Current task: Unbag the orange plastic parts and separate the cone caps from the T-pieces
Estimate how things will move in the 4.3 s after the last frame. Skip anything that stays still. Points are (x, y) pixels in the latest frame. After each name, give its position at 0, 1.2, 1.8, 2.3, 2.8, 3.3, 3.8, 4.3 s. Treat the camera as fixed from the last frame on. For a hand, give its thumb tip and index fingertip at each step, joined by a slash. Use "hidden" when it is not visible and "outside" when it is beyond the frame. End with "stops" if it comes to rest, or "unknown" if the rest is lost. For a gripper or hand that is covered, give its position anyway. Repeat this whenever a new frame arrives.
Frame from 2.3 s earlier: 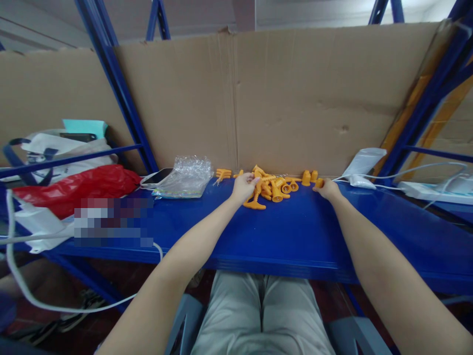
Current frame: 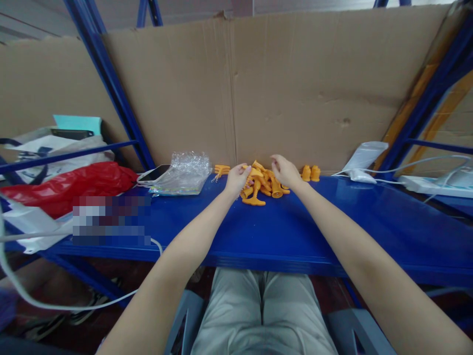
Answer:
orange T-piece corkscrew: (253, 173) (255, 168) (264, 161) (223, 160) (225, 164) (224, 165) hidden hidden
left hand: (251, 166)/(249, 164) (250, 171)/(251, 165) (252, 175)/(252, 176) (218, 169)/(219, 172) (219, 173)/(220, 172) (219, 173)/(218, 172) unknown
right hand: (273, 164)/(267, 157) (256, 171)/(253, 165) (270, 161)/(266, 154) (281, 174)/(276, 164) (278, 176)/(272, 172) stops

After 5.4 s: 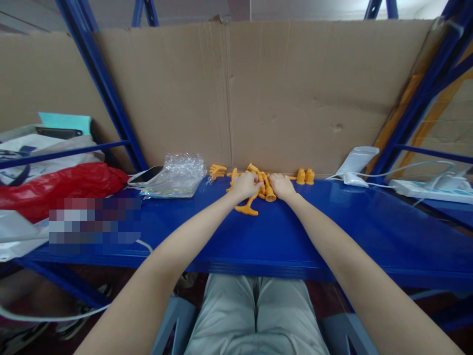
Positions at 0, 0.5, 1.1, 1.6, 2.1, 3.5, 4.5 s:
orange cone cap: hidden hidden (266, 170) (275, 176) (274, 177) (271, 177) (318, 174)
orange T-piece corkscrew: hidden hidden (246, 167) (256, 172) (254, 173) (250, 176) (247, 176)
left hand: (262, 182)/(256, 185) (261, 193)/(265, 180) (246, 173)/(250, 167) (254, 177)/(260, 166) (254, 180)/(258, 177) (245, 180)/(250, 177) (242, 181)/(245, 178)
right hand: (271, 179)/(269, 180) (279, 187)/(269, 178) (272, 177)/(268, 167) (277, 165)/(281, 174) (280, 166)/(285, 176) (272, 180)/(266, 174) (313, 178)/(315, 174)

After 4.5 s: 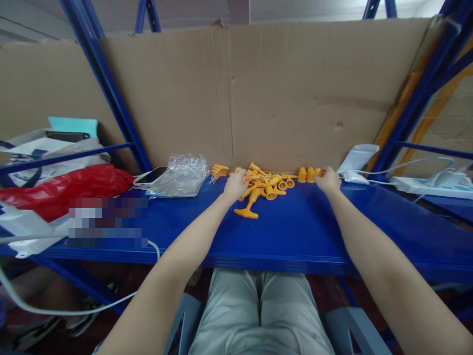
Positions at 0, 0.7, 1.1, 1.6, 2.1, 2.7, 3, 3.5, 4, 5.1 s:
orange T-piece corkscrew: (248, 176) (250, 176) (255, 177) (263, 182) (275, 169) (269, 166) (237, 156) (214, 164) (219, 167) (220, 170)
left hand: (244, 180)/(247, 177) (246, 180)/(251, 171) (250, 180)/(258, 171) (256, 185)/(268, 178) (269, 188)/(266, 194) (264, 187)/(264, 191) (237, 172)/(238, 174) (214, 178)/(216, 175) (217, 173)/(215, 171) unknown
right hand: (314, 176)/(316, 172) (315, 182)/(315, 176) (287, 166)/(288, 169) (260, 189)/(269, 193) (268, 176)/(274, 181) (269, 175)/(272, 179) (272, 180)/(274, 181) stops

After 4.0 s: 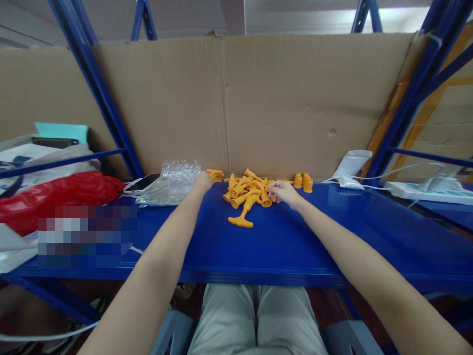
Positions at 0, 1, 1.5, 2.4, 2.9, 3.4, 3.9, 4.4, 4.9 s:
orange cone cap: (250, 202) (250, 202) (250, 202) (250, 202) (260, 188) (268, 183) (263, 177) (266, 177) (266, 180)
orange T-piece corkscrew: (241, 221) (241, 221) (241, 221) (241, 221) (243, 201) (245, 180) (239, 175) (241, 178) (241, 180)
right hand: (269, 190)/(268, 189) (268, 190)/(268, 191) (267, 190)/(268, 191) (258, 199)/(256, 198) (257, 193)/(255, 186) (261, 184)/(261, 178) (261, 178)/(263, 174) (265, 181)/(264, 174) (263, 180)/(263, 178)

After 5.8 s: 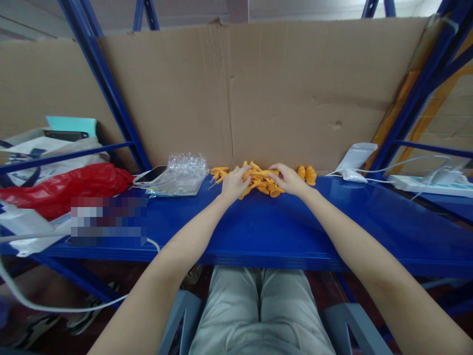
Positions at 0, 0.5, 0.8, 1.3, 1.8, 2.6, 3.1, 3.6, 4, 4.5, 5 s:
orange cone cap: (271, 174) (269, 172) (269, 171) (270, 174) (269, 174) (281, 175) (302, 167) (302, 181) stops
right hand: (268, 173)/(266, 170) (268, 174)/(265, 171) (270, 172)/(264, 170) (267, 177)/(264, 170) (268, 177)/(261, 172) (278, 169)/(272, 162) (297, 166)/(302, 165) (304, 178)/(302, 177) (304, 178)/(303, 175) (308, 175)/(305, 175) (308, 174)/(305, 174)

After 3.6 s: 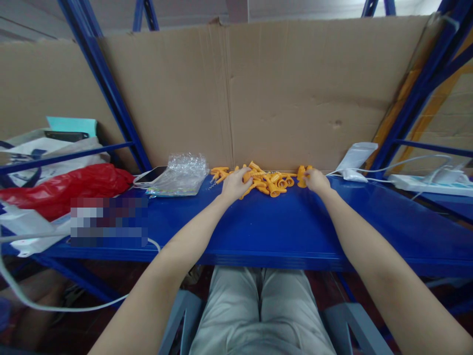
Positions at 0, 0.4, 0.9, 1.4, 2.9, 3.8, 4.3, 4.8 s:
orange T-piece corkscrew: (248, 176) (248, 176) (247, 176) (247, 176) (268, 160) (220, 159) (225, 170) hidden
left hand: (250, 178)/(251, 170) (250, 178)/(252, 171) (251, 179)/(252, 170) (251, 179)/(253, 171) (257, 175)/(257, 163) (218, 167)/(218, 171) (227, 167)/(226, 168) (235, 167)/(232, 163)
right hand: (304, 178)/(302, 176) (304, 178)/(303, 175) (308, 175)/(305, 175) (308, 174)/(305, 174) (265, 168)/(260, 166) (277, 181)/(270, 177) stops

